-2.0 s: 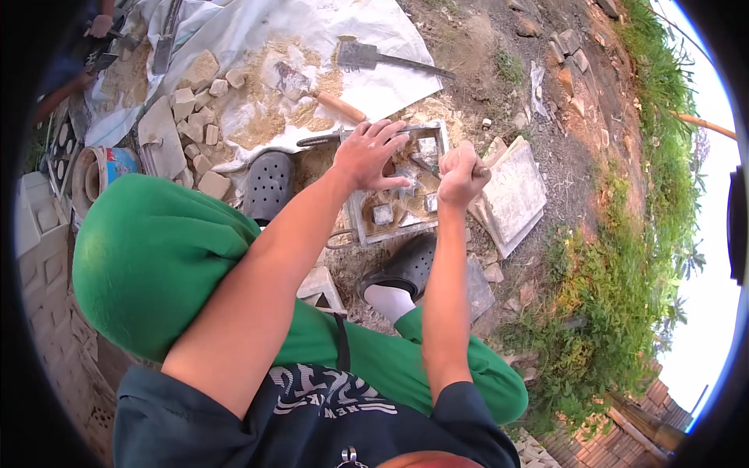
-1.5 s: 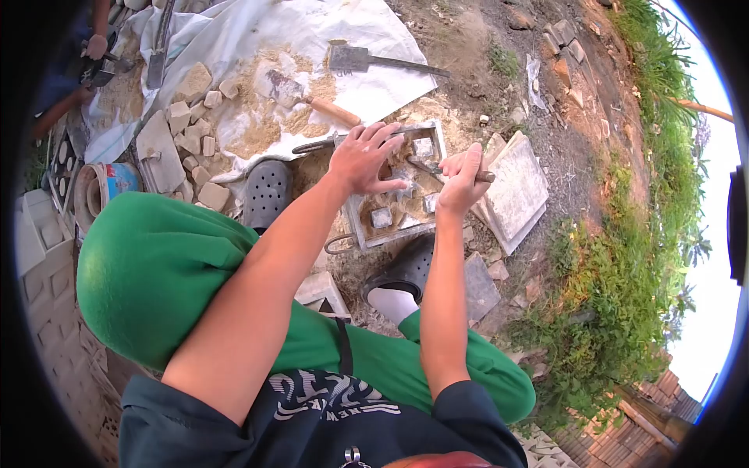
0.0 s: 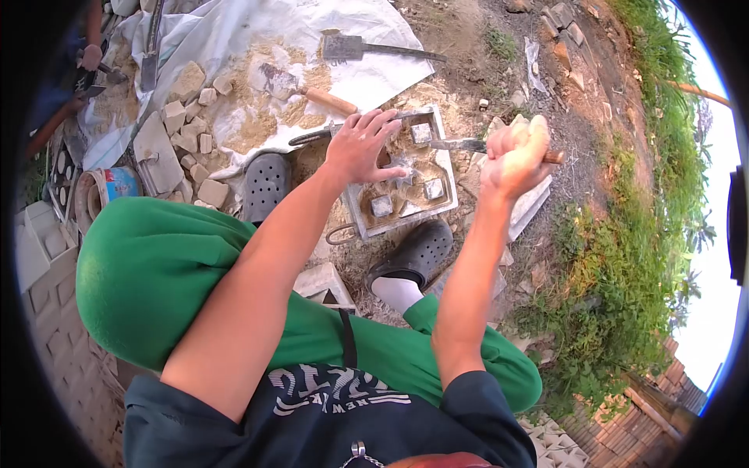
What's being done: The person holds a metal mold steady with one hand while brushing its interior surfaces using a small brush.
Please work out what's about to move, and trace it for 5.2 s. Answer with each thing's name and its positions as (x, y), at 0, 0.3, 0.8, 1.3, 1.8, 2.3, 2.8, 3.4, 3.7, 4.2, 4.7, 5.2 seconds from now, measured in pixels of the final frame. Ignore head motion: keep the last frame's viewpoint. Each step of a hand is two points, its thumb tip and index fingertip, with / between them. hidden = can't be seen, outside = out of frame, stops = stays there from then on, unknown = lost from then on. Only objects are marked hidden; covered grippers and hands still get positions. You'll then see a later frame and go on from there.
small scraper brush with wooden handle and green collar: (491, 147) (453, 150) (508, 152) (457, 125) (449, 130) (440, 133) (435, 132) (439, 132) (439, 123) (438, 133) (433, 134) (440, 131)
left hand: (403, 172)/(396, 120) (404, 174)/(396, 119) (394, 161)/(376, 111) (378, 153)/(377, 111) (378, 151)/(376, 113) (376, 151)/(376, 112) (380, 152)/(375, 112) (379, 151)/(376, 114) (378, 150)/(377, 112) stops
right hand: (530, 117)/(510, 153) (472, 122)/(460, 146) (538, 124)/(516, 156) (466, 99)/(462, 126) (468, 106)/(462, 127) (451, 108)/(445, 134) (448, 105)/(432, 126) (456, 110)/(442, 127) (461, 90)/(461, 125) (455, 102)/(451, 133) (443, 99)/(441, 130) (457, 98)/(447, 131)

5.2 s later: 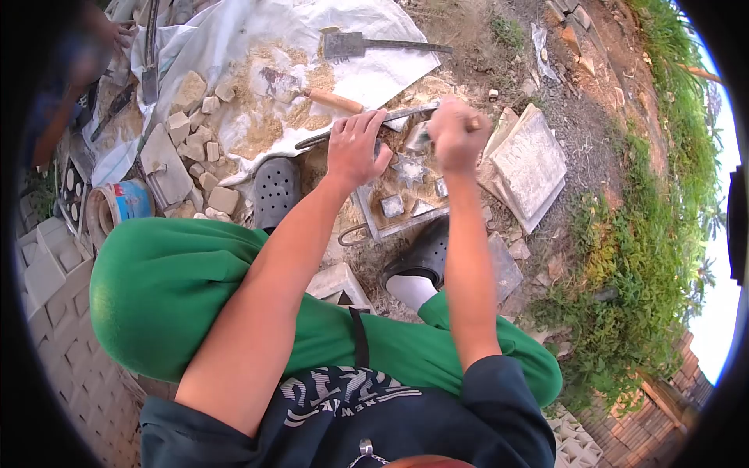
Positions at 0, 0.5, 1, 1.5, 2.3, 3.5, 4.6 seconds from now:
small scraper brush with wooden handle and green collar: (445, 131) (429, 129) (422, 144) (458, 128) (416, 145) (456, 125) (410, 131)
left hand: (381, 146)/(383, 111) (358, 131)/(344, 111) (357, 129)/(347, 112) stops
right hand: (461, 95)/(452, 131) (420, 105)/(422, 134) (433, 116)/(420, 143) (515, 95)/(504, 145) (437, 116)/(429, 148) (478, 75)/(469, 122) (417, 86)/(426, 128)

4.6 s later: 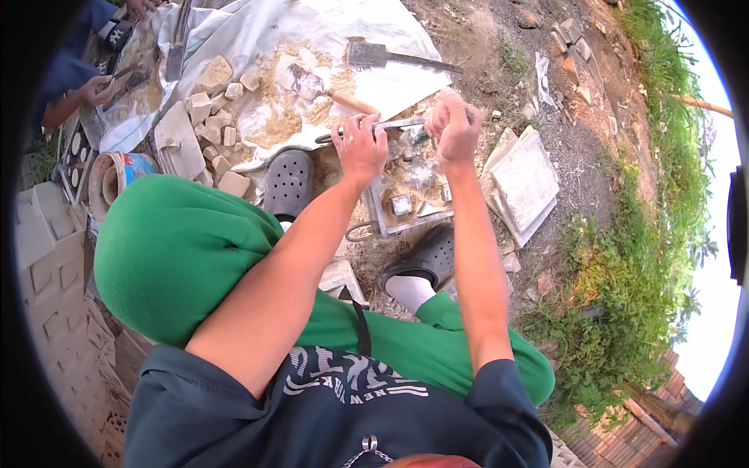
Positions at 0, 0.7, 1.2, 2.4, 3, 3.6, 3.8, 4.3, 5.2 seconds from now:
small scraper brush with wooden handle and green collar: (437, 129) (464, 143) (453, 143) (484, 208) (491, 190) (476, 186) (436, 170) (442, 190) (440, 199)
right hand: (446, 92)/(450, 128) (507, 109)/(497, 152) (484, 111)/(475, 148) (496, 177)/(466, 206) (494, 152)/(469, 191) (475, 162)/(457, 194) (440, 154)/(431, 180) (450, 159)/(433, 176) (484, 182)/(472, 210)

